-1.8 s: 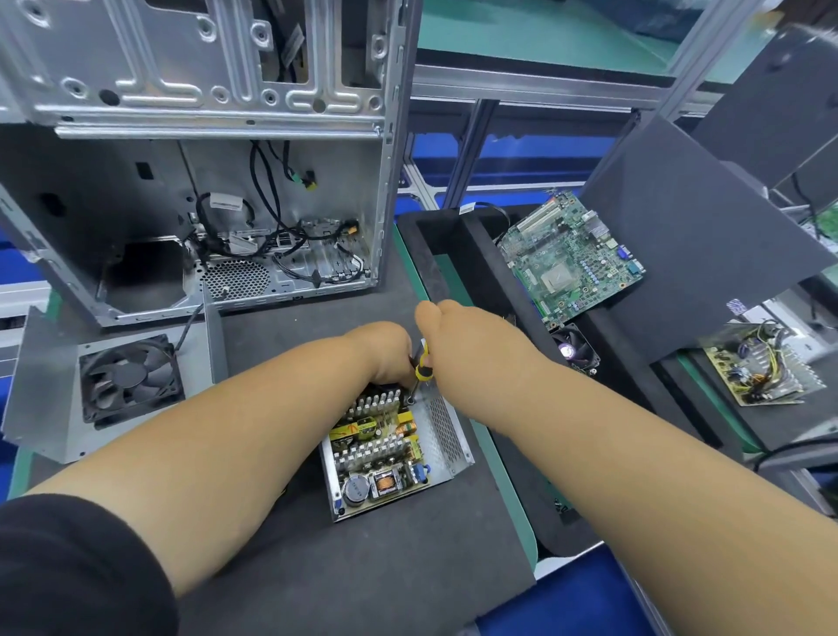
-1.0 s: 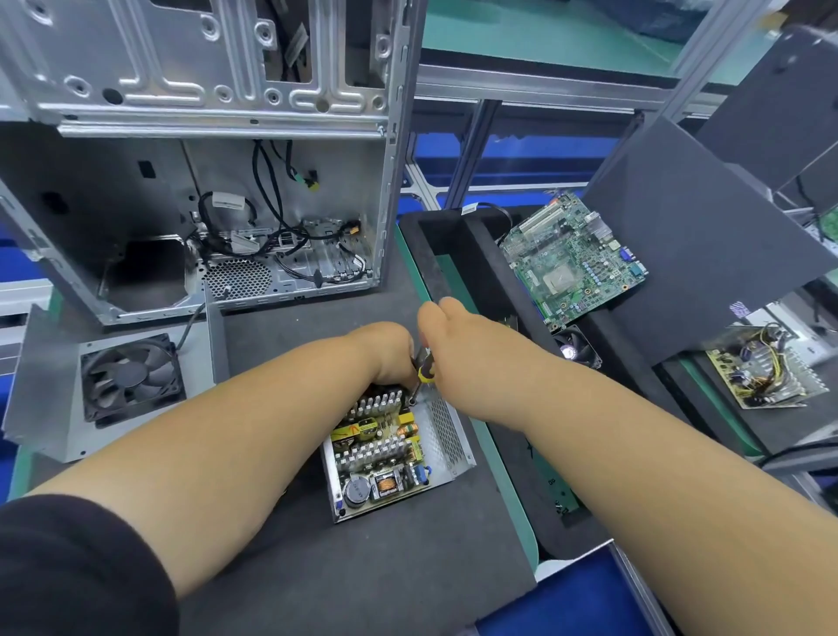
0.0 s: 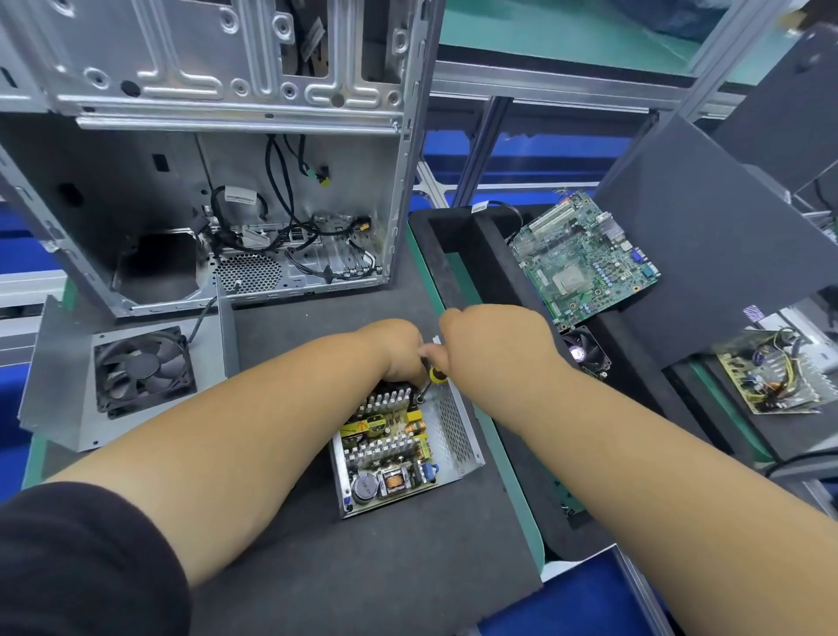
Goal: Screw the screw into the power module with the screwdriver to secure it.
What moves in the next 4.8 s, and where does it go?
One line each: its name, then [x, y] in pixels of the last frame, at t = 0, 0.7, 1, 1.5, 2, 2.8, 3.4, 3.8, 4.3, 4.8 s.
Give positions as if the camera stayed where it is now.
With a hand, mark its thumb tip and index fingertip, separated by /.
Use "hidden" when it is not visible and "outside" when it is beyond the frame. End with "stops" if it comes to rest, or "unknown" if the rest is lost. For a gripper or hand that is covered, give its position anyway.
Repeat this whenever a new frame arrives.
right hand: [423, 338]/[452, 336] [429, 360]/[432, 338] [420, 343]/[447, 337] [438, 360]/[444, 341] [436, 348]/[451, 336] [449, 350]/[448, 334] [444, 350]/[447, 331] [437, 335]/[455, 346] [465, 349]/[449, 337] [443, 350]/[452, 342]

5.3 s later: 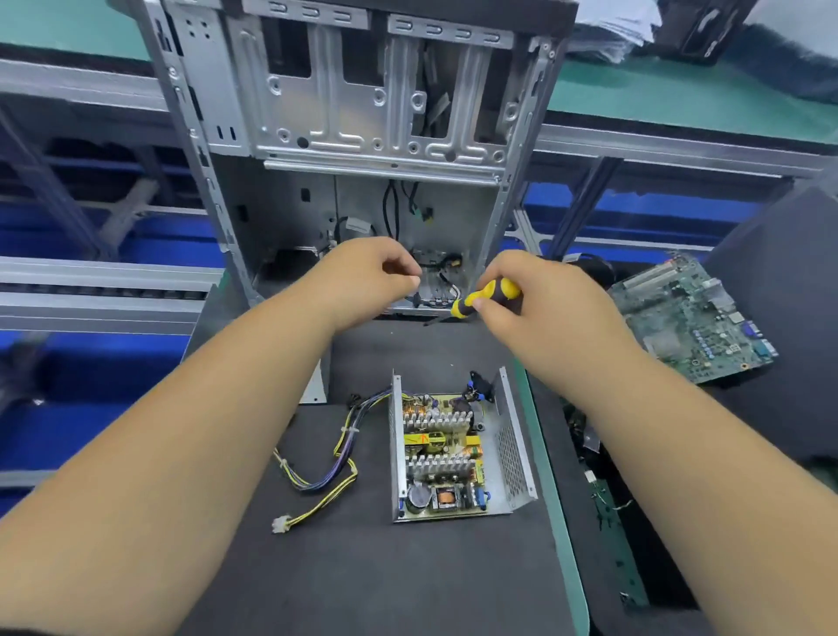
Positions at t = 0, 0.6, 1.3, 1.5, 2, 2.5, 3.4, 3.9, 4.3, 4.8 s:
yellow and black screwdriver: [477, 302] [385, 335] [370, 359] [371, 358] [394, 292] [482, 279] [679, 360] [698, 385] [717, 388] [718, 389]
small black screw: hidden hidden hidden hidden [350, 342] [406, 321] [558, 383] [590, 406] [607, 410] [623, 403]
left hand: [417, 277]/[424, 275] [313, 366]/[320, 375] [274, 383]/[287, 384] [272, 374]/[285, 374] [299, 346]/[305, 349] [403, 316]/[413, 315] [524, 363]/[536, 371] [549, 391]/[565, 395] [554, 394]/[576, 401] [585, 399]/[618, 393]
right hand: [474, 295]/[482, 291] [386, 324]/[393, 323] [371, 347]/[375, 348] [372, 345]/[373, 348] [406, 274]/[402, 277] [508, 251]/[501, 252] [722, 341]/[703, 338] [726, 366]/[733, 374] [745, 364]/[751, 376] [744, 357]/[760, 397]

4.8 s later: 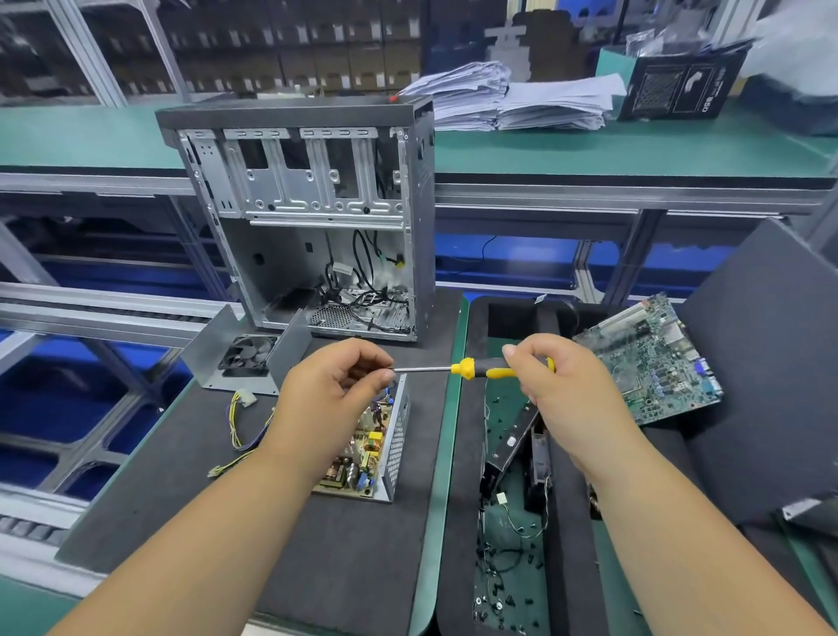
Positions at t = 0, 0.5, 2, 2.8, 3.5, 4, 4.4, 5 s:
yellow and black screwdriver: [478, 368] [475, 371] [430, 323] [444, 266] [439, 345] [435, 371] [422, 391] [424, 390]
open metal power supply module: [365, 446] [365, 446] [289, 370] [321, 322] [356, 437] [371, 409] [369, 415] [375, 419]
small black screw: [392, 371] [395, 377] [358, 309] [359, 231] [376, 320] [390, 338] hidden hidden
left hand: [386, 375]/[393, 365] [396, 384]/[396, 366] [250, 370]/[237, 364] [267, 319]/[253, 309] [314, 429]/[312, 419] [326, 381]/[357, 372] [354, 380]/[387, 368] [389, 404]/[394, 377]
right hand: [504, 344]/[515, 379] [494, 352]/[490, 365] [453, 313]/[445, 319] [475, 258]/[460, 268] [463, 339]/[452, 350] [454, 373]/[444, 378] [427, 379]/[420, 387] [427, 376]/[421, 381]

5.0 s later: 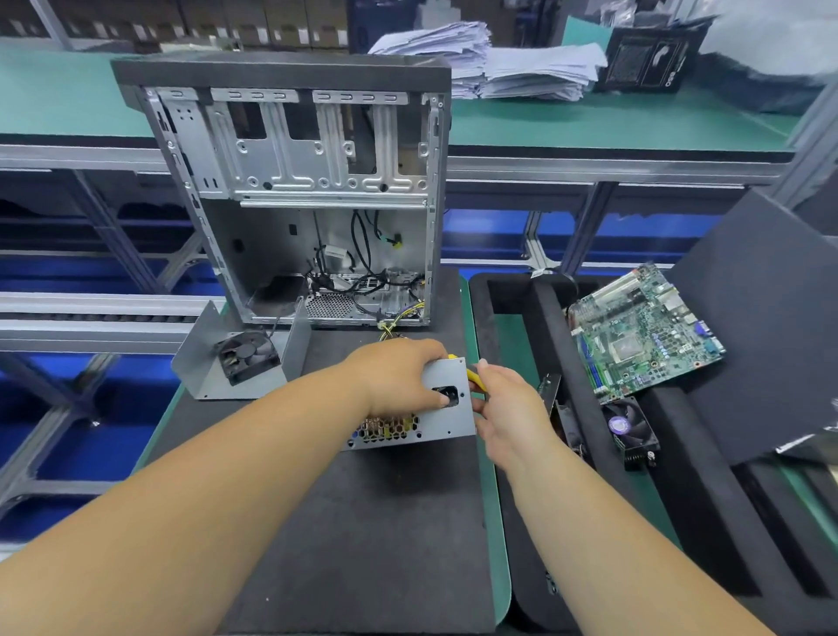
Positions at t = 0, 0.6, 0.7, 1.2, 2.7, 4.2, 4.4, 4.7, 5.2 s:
yellow and black screwdriver: [473, 378] [472, 377] [471, 376] [454, 364] [551, 345] [484, 392] [483, 383] [484, 376] [471, 386]
small black screw: hidden hidden hidden hidden [472, 358] [441, 401] [437, 403] [438, 400] [441, 408]
left hand: [449, 397]/[445, 368] [437, 406]/[453, 372] [437, 402]/[456, 371] [436, 401]/[462, 372] [434, 384]/[459, 373] [437, 381]/[459, 369] [437, 383]/[461, 370] [437, 382]/[459, 368] [440, 387]/[459, 375]
right hand: [475, 363]/[468, 368] [481, 364]/[473, 369] [481, 363]/[473, 370] [482, 367]/[472, 374] [580, 334]/[576, 342] [488, 336]/[531, 386] [489, 375]/[488, 353] [484, 350]/[502, 348] [470, 353]/[472, 279]

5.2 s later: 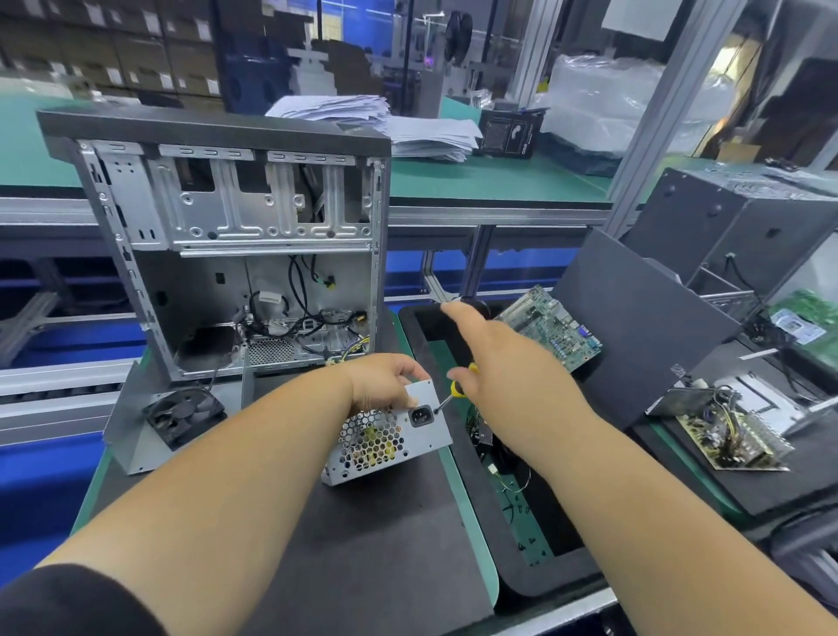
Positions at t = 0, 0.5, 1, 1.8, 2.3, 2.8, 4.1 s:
yellow and black screwdriver: [458, 388] [452, 392] [452, 375] [450, 371] [457, 374] [457, 359] [441, 344]
small black screw: [436, 412] [435, 409] [435, 409] [434, 404] [432, 401] [429, 391] [422, 381]
left hand: [409, 405]/[426, 391] [409, 403]/[422, 389] [408, 403]/[423, 389] [405, 398]/[422, 385] [405, 395]/[422, 382] [401, 390]/[417, 377] [400, 388]/[416, 373]
right hand: [453, 362]/[447, 303] [447, 343]/[467, 322] [454, 361]/[434, 305] [453, 350]/[442, 320] [445, 333]/[471, 316] [457, 341]/[446, 300] [453, 325]/[448, 316]

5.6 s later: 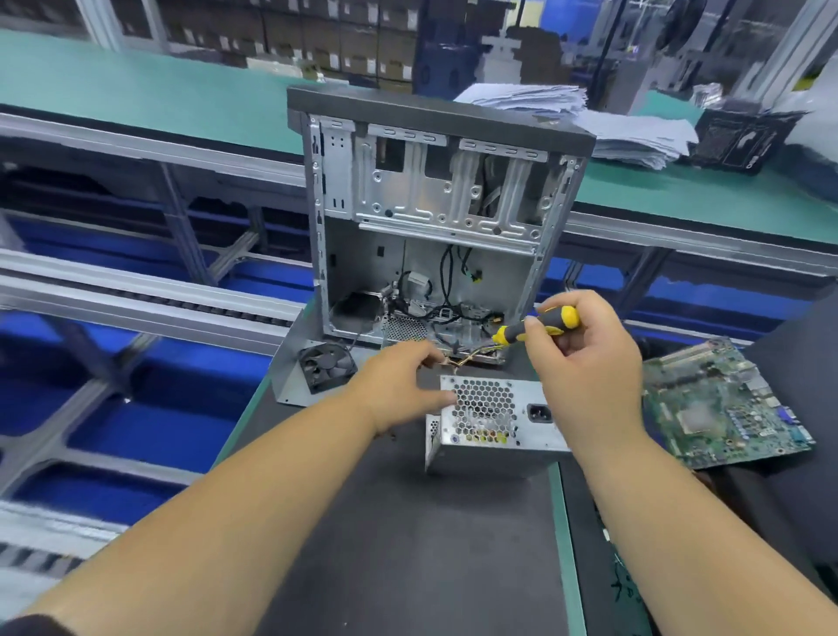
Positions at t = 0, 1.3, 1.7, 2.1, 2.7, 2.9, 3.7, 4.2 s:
yellow and black screwdriver: [516, 332] [405, 393] [404, 365] [467, 336] [652, 338] [691, 352] [790, 375] [762, 379]
small black screw: hidden [382, 441] [369, 408] [406, 375] [547, 361] [586, 377] [677, 399] [651, 405]
left hand: [455, 394]/[443, 358] [320, 408]/[329, 398] [335, 408]/[343, 407] [397, 371]/[403, 374] [513, 351]/[525, 362] [548, 369]/[561, 380] [646, 399]/[637, 385] [602, 402]/[614, 398]
right hand: [532, 320]/[539, 318] [403, 371]/[412, 378] [411, 340]/[412, 347] [492, 304]/[487, 307] [703, 315]/[685, 308] [737, 327]/[721, 323] outside/[822, 342] [809, 355]/[781, 361]

